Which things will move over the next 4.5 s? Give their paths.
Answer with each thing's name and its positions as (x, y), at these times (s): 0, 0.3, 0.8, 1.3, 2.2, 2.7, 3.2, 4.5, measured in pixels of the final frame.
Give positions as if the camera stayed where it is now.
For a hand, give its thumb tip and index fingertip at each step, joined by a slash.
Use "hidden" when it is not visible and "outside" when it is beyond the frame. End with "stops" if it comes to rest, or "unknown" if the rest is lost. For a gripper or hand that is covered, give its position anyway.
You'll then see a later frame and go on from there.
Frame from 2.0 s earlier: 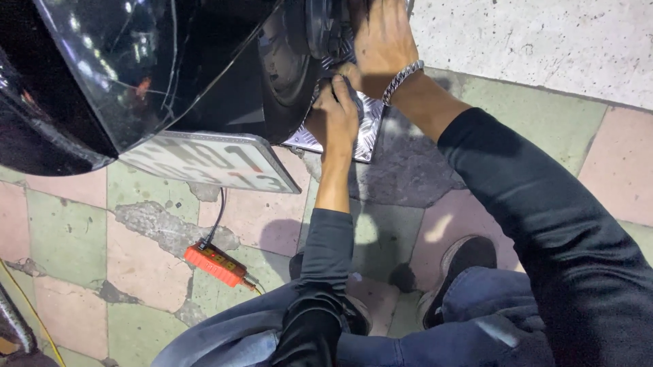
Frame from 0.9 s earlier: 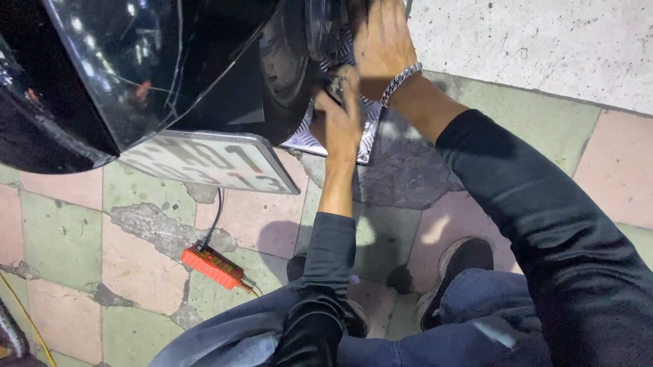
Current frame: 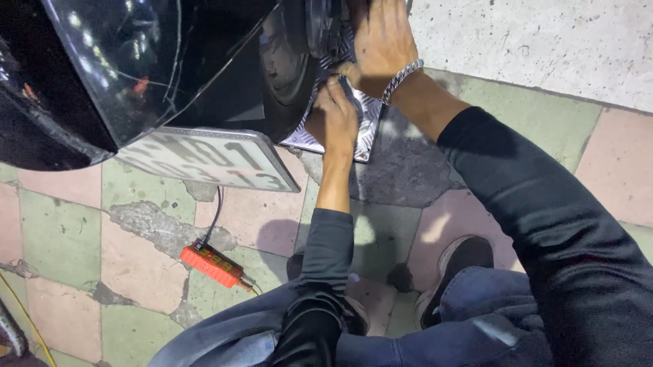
left hand: (338, 81)/(339, 91) (332, 81)/(341, 92) (338, 83)/(339, 88) (336, 81)/(341, 86) (331, 82)/(336, 99) (342, 82)/(329, 87) (319, 87)/(320, 91) (339, 81)/(338, 93)
right hand: (361, 20)/outside (332, 65)/(370, 12) (345, 52)/(372, 3) (333, 64)/(371, 8) (331, 65)/(370, 13) stops

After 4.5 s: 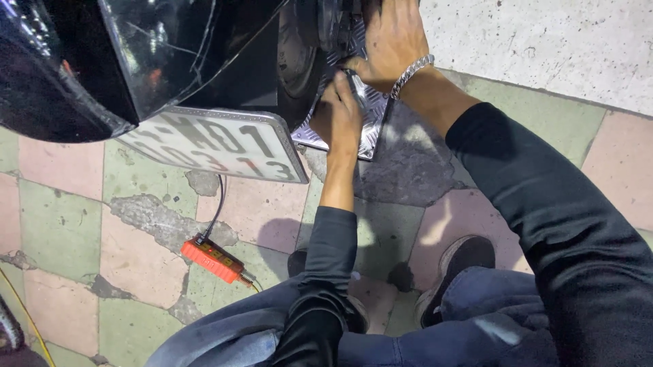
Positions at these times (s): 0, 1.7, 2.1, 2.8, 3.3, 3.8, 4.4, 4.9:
left hand: (347, 79)/(346, 90) (328, 88)/(328, 93) (350, 77)/(338, 94) (347, 75)/(339, 95) (333, 84)/(337, 88) (347, 74)/(342, 92) (346, 74)/(348, 97) (348, 77)/(340, 91)

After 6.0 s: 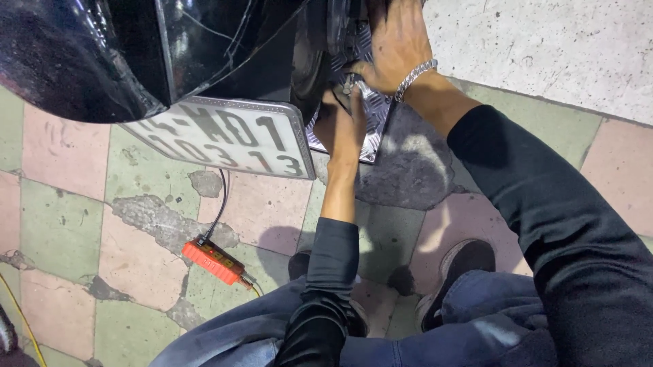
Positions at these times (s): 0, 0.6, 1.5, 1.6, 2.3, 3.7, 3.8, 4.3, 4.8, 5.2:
small metal brake adjuster nut: (349, 82) (349, 78) (347, 90) (348, 90) (335, 77) (344, 79) (344, 77) (339, 76) hidden hidden
handful of small metal tools and sockets: hidden hidden hidden hidden hidden (370, 144) (374, 141) (378, 109) (347, 91) (355, 98)
left hand: (354, 84)/(350, 96) (347, 83)/(348, 97) (341, 98)/(347, 90) (352, 93)/(345, 93) (336, 100)/(346, 80) (358, 72)/(351, 83) (362, 74)/(356, 87) (380, 90)/(374, 96) (339, 84)/(351, 85) (352, 87)/(355, 99)
right hand: (346, 65)/(385, 18) (346, 64)/(386, 16) (346, 67)/(389, 17) (353, 61)/outside (358, 56)/(354, 59) (372, 127)/(375, 138) (377, 120)/(378, 133) (371, 120)/(375, 120) (374, 30)/(378, 23) (384, 19)/(387, 19)

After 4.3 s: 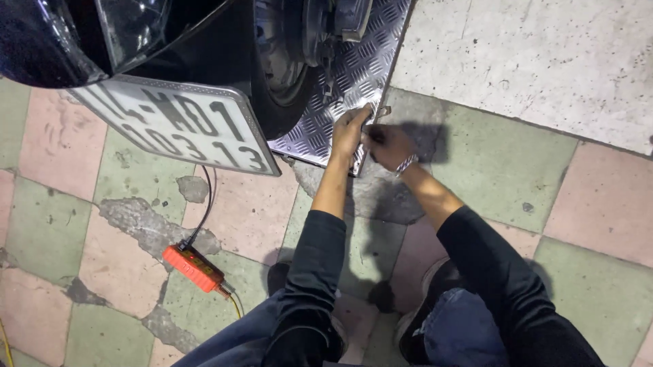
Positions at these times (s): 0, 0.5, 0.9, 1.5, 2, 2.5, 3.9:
handful of small metal tools and sockets: (365, 124) (335, 106) (343, 113) (376, 172) (211, 332) hidden hidden
dark metal socket: hidden hidden hidden (424, 67) (278, 247) hidden hidden
left hand: (367, 106)/(362, 112) (328, 99)/(340, 100) (340, 103)/(343, 113) (375, 153)/(376, 155) (192, 293)/(205, 306) unknown
right hand: (358, 134)/(362, 135) (367, 54)/(371, 48) (377, 44)/(380, 45) (424, 51)/(420, 55) (255, 221)/(297, 220) unknown

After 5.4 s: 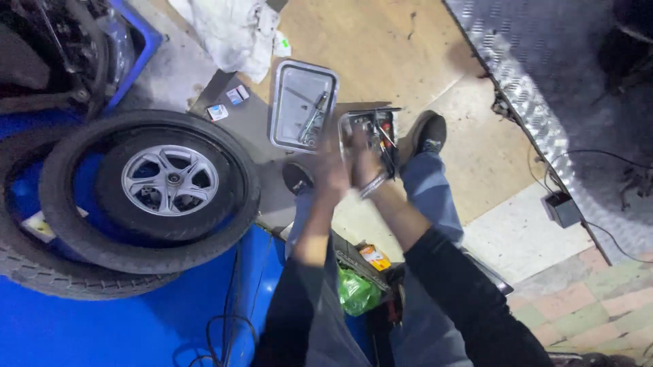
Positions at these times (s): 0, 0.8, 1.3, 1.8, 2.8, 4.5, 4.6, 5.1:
left hand: (318, 159)/(314, 145) outside outside unknown
right hand: (360, 122)/(356, 136) outside outside outside outside outside outside unknown

